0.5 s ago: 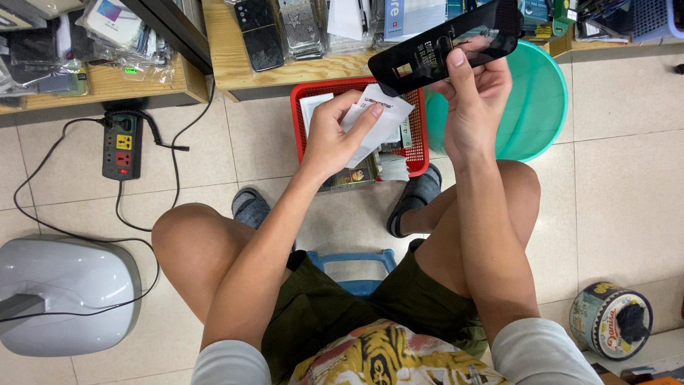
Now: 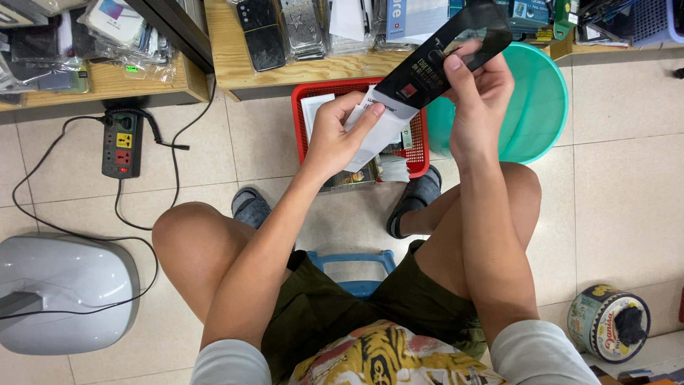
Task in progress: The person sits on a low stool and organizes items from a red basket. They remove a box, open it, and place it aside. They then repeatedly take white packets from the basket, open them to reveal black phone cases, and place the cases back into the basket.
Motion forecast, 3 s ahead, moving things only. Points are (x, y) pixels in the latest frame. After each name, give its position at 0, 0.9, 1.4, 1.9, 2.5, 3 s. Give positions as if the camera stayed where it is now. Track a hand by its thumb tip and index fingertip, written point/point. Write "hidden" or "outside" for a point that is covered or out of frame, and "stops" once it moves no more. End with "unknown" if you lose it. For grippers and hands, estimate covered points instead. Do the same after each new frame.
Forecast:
white paper sleeve packet: (373, 126) (362, 134) (365, 134) (365, 125) (352, 68) (390, 116)
left hand: (380, 105)/(352, 127) (369, 98)/(377, 101) (380, 110)/(372, 82) (373, 117)/(366, 80) (302, 68)/(276, 49) (339, 90)/(329, 71)
right hand: (452, 60)/(458, 59) (386, 98)/(382, 82) (380, 108)/(387, 98) (375, 119)/(380, 103) (382, 88)/(376, 85) (402, 130)/(405, 130)

